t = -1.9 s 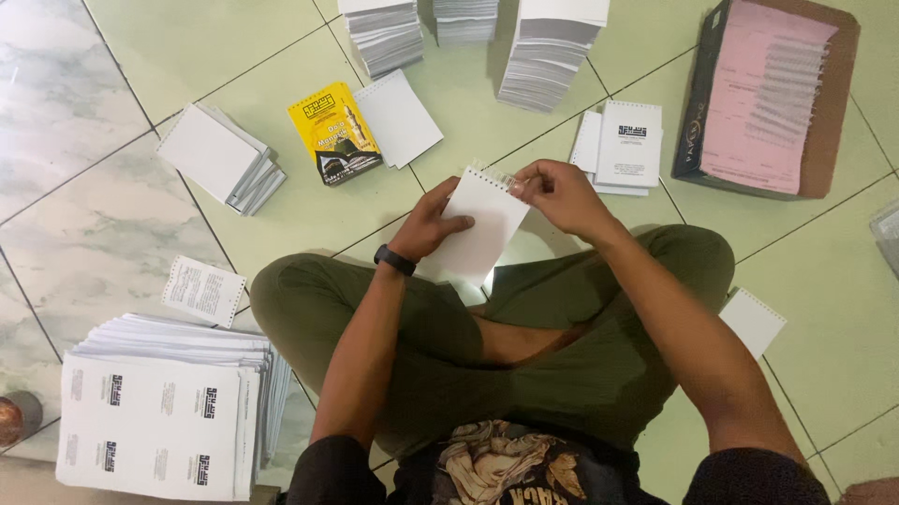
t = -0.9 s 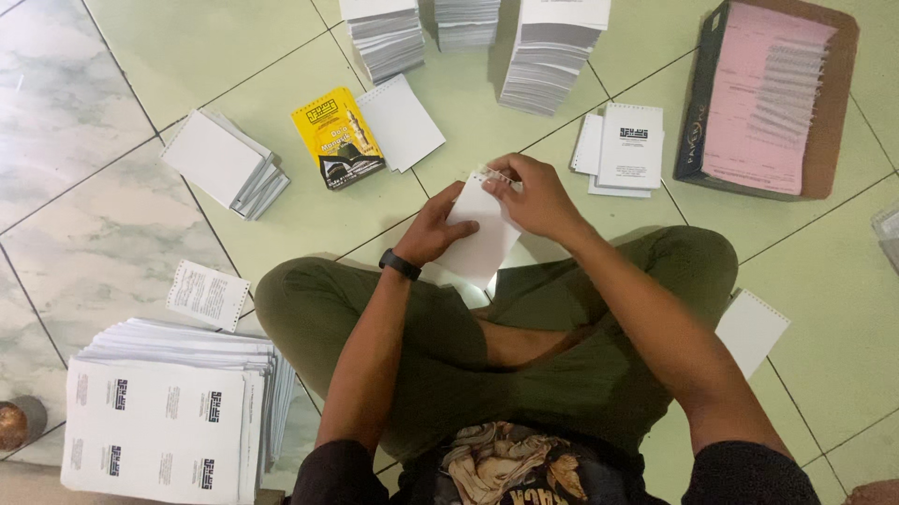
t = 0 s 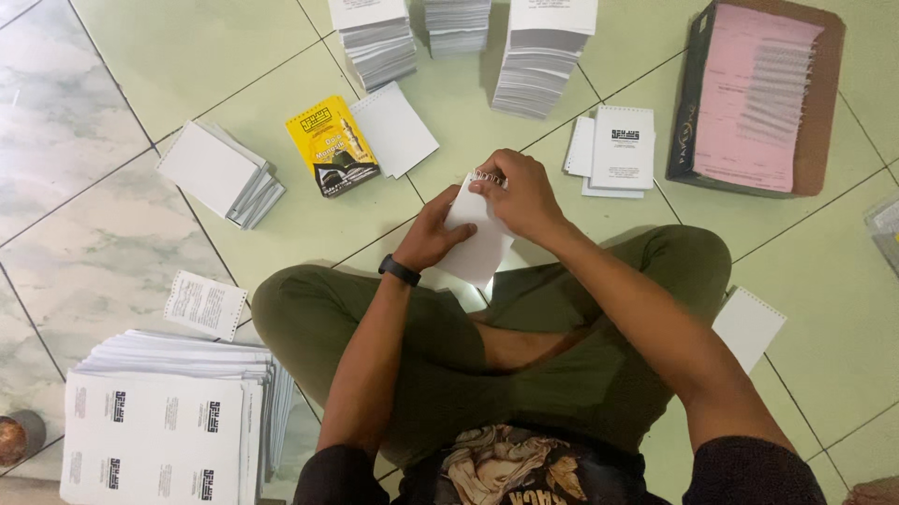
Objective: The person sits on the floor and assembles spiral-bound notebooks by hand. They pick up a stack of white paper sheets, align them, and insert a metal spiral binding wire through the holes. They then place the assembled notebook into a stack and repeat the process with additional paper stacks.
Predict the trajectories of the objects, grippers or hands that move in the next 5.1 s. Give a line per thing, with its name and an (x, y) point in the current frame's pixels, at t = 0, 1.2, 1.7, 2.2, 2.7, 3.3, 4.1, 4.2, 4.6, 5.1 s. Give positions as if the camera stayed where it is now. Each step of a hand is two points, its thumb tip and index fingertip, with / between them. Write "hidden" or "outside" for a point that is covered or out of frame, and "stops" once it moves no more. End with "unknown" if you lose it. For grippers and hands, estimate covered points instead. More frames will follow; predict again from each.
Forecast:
spiral binding wire: (486, 178) (495, 186) (499, 188) (502, 190) (502, 193) (508, 197) stops
left hand: (474, 227)/(478, 196) (476, 225)/(480, 193) (476, 226)/(481, 195) (478, 226)/(481, 196) (482, 233)/(487, 202) (485, 242)/(494, 216) (485, 240)/(494, 214) (483, 236)/(490, 210) (480, 236)/(486, 206) (479, 236)/(486, 205)
right hand: (474, 185)/(481, 177) (509, 203)/(521, 197) (516, 207)/(527, 201) (513, 211)/(517, 193) (501, 202)/(500, 189) (503, 199)/(503, 197) (505, 214)/(515, 202) (512, 207)/(521, 214) (505, 218)/(518, 202) (508, 208)/(513, 200)

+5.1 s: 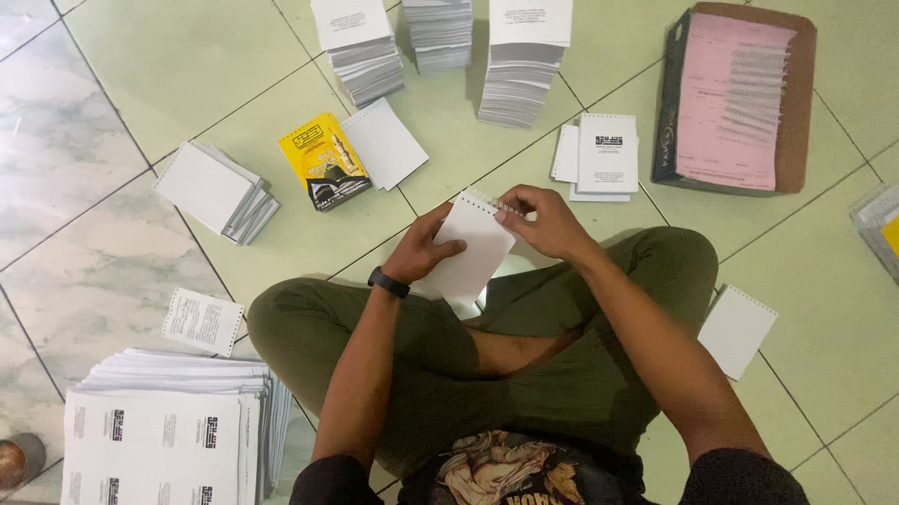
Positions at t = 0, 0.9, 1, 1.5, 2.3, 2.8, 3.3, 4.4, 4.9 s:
white punched notepad: (471, 247) (478, 193) (481, 193) (311, 122) (205, 176) (202, 187) stops
spiral binding wire: (494, 205) (477, 180) (480, 181) hidden hidden hidden hidden hidden hidden
stack of punched white sheets with logo: (607, 153) (607, 153) (607, 153) (607, 153) (607, 153) (602, 152) (607, 151) (481, 186) (463, 178)
left hand: (467, 244)/(472, 213) (463, 203)/(459, 197) (463, 202)/(460, 198) (307, 155)/(273, 152) (230, 168)/(195, 157) (413, 188)/(402, 181) (408, 195)/(394, 181) (465, 198)/(459, 182) (460, 192)/(431, 170)
right hand: (494, 215)/(498, 208) (500, 204)/(496, 200) (502, 202)/(497, 196) (476, 214)/(489, 193) (484, 211)/(490, 196) (600, 166)/(632, 157) (603, 166)/(627, 157) (499, 202)/(501, 175) (479, 200)/(476, 188)

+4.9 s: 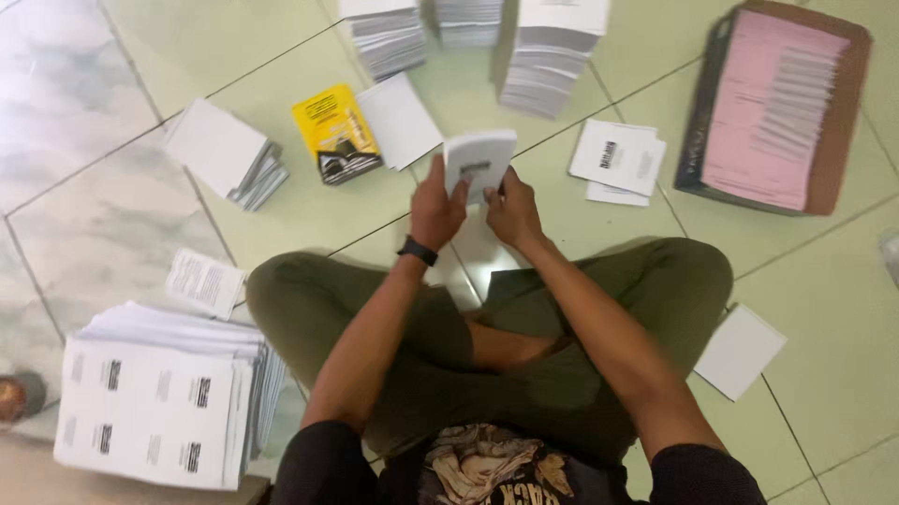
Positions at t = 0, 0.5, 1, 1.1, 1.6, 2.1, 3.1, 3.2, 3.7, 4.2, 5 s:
stack of punched white sheets with logo: (478, 164) (269, 150) (255, 152) (267, 152) (307, 167) (308, 159) (346, 164) (391, 165) (493, 169) (494, 180) (489, 173)
yellow printed cover: (337, 132) (337, 126) (342, 110) (355, 88) (320, 160) (318, 152) (354, 159) (349, 147) hidden hidden hidden
blank white cover sheet: (400, 121) (400, 121) (400, 121) (400, 121) (400, 121) (398, 115) (415, 124) (403, 160) hidden hidden hidden
left hand: (474, 178)/(446, 151) (275, 156)/(225, 151) (258, 158)/(217, 154) (262, 151)/(222, 165) (296, 142)/(294, 138) (290, 144)/(287, 141) (336, 136)/(335, 131) (351, 122)/(357, 117) (479, 178)/(464, 152) (478, 187)/(477, 172) (479, 188)/(473, 163)
right hand: (493, 188)/(491, 175) (343, 155)/(369, 136) (363, 128)/(383, 139) (374, 110)/(388, 127) (359, 146)/(386, 139) (413, 141)/(436, 117) (441, 149)/(445, 167) (429, 183)/(449, 181) (514, 189)/(520, 163) (511, 198)/(518, 177) (652, 131)/(640, 154)

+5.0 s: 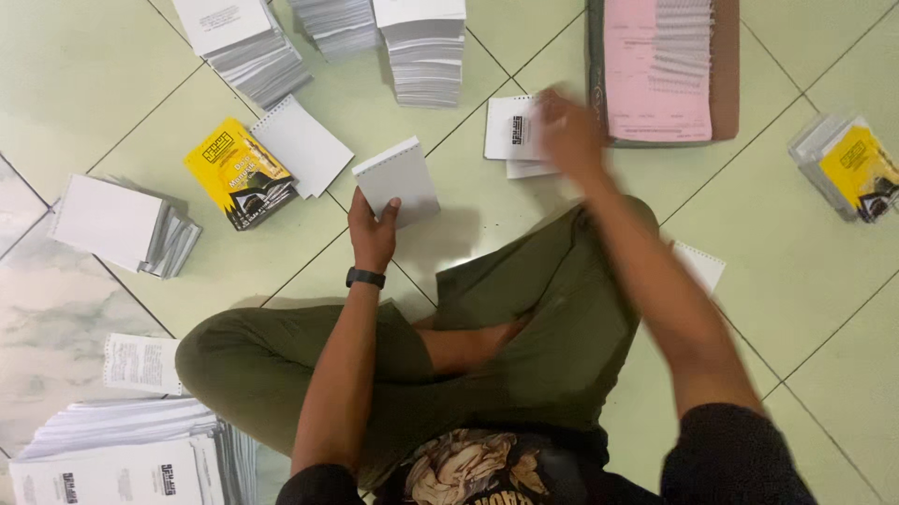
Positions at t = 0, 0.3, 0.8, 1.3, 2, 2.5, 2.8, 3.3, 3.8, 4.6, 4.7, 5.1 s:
stack of punched white sheets with logo: (396, 182) (388, 174) (382, 173) (352, 172) (353, 174) (349, 176) (403, 192) (425, 218) (439, 232) (445, 245) stops
spiral binding wire: hidden hidden hidden (480, 157) (466, 186) (440, 249) (437, 187) (419, 172) (443, 181) (461, 206) (459, 208) (453, 199)
spiral binding wire: hidden hidden hidden (472, 154) (455, 160) (412, 189) stops
left hand: (393, 199)/(380, 175) (386, 190)/(371, 170) (382, 190)/(370, 176) (355, 191)/(325, 176) (354, 191)/(323, 176) (352, 189)/(325, 169) (400, 204)/(382, 175) (422, 221)/(417, 203) (434, 238)/(429, 216) (437, 252)/(437, 224) (438, 254)/(433, 223) (435, 242)/(426, 200)
right hand: (545, 100)/(542, 125) (681, 89)/(683, 35) (665, 101)/(671, 73) (484, 181)/(468, 143) (463, 168)/(452, 131) (437, 256)/(429, 244) (446, 193)/(438, 171) (427, 178)/(427, 161) (444, 189)/(446, 174) (432, 198)/(435, 189) stops

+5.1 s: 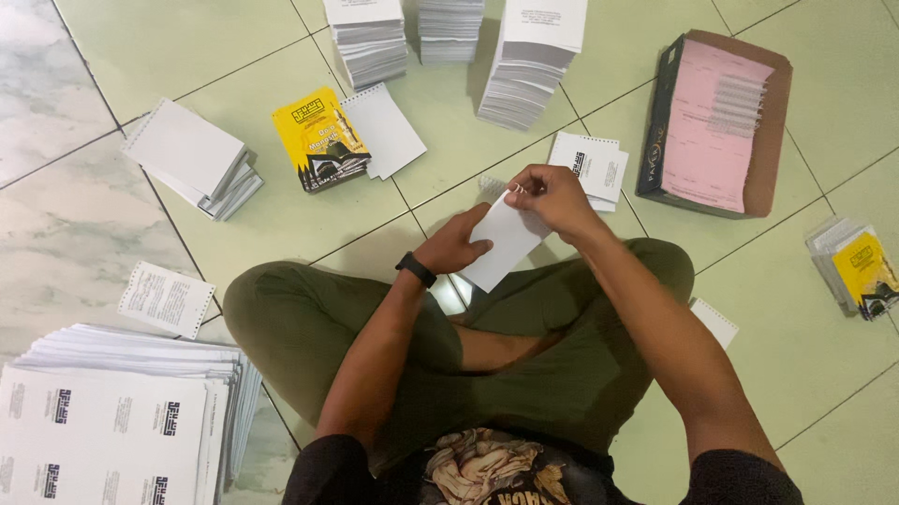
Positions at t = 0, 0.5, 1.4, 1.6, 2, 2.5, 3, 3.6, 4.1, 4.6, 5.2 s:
left hand: (497, 241)/(494, 201) (501, 243)/(495, 199) (496, 239)/(502, 215) (498, 244)/(505, 220) (500, 245)/(505, 221) (495, 236)/(500, 210) (501, 242)/(507, 216) (498, 241)/(503, 217) (500, 241)/(506, 216) (495, 241)/(502, 218) (491, 234)/(495, 207)
right hand: (506, 202)/(509, 190) (508, 190)/(512, 188) (515, 199)/(527, 199) (523, 208)/(530, 208) (522, 213)/(536, 207) (530, 206)/(542, 207) (537, 209)/(551, 212) (539, 206)/(544, 206) (526, 198)/(535, 196) (511, 197)/(518, 191) (525, 206)/(537, 188)

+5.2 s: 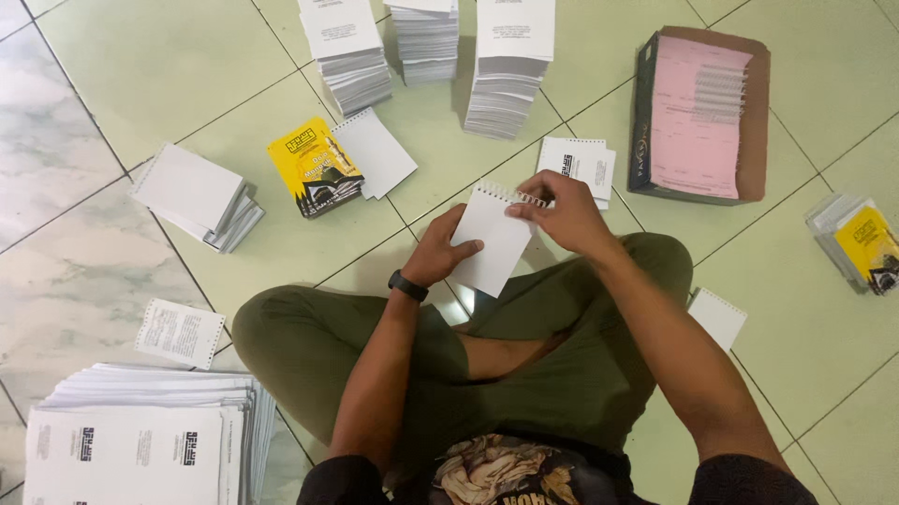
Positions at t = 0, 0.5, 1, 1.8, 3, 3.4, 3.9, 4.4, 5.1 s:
stack of punched white sheets with logo: (492, 241) (494, 244) (494, 242) (496, 247) (505, 238) (482, 246) (486, 265) (486, 278) (462, 292)
spiral binding wire: (511, 195) (508, 199) (509, 198) (511, 201) (527, 243) (522, 279) (517, 295) (501, 274) (483, 259)
left hand: (482, 242)/(484, 216) (484, 243)/(488, 218) (480, 241)/(484, 216) (486, 248)/(492, 224) (467, 237)/(496, 228) (466, 259)/(490, 255) (459, 276)/(490, 264) (453, 282)/(478, 267) (442, 302)/(447, 278)
right hand: (512, 212)/(523, 194) (525, 210)/(539, 211) (536, 207)/(545, 211) (521, 211)/(528, 204) (531, 243)/(533, 213) (533, 265)/(543, 237) (535, 266)/(534, 266) (515, 266)/(500, 262) (487, 267)/(488, 256)

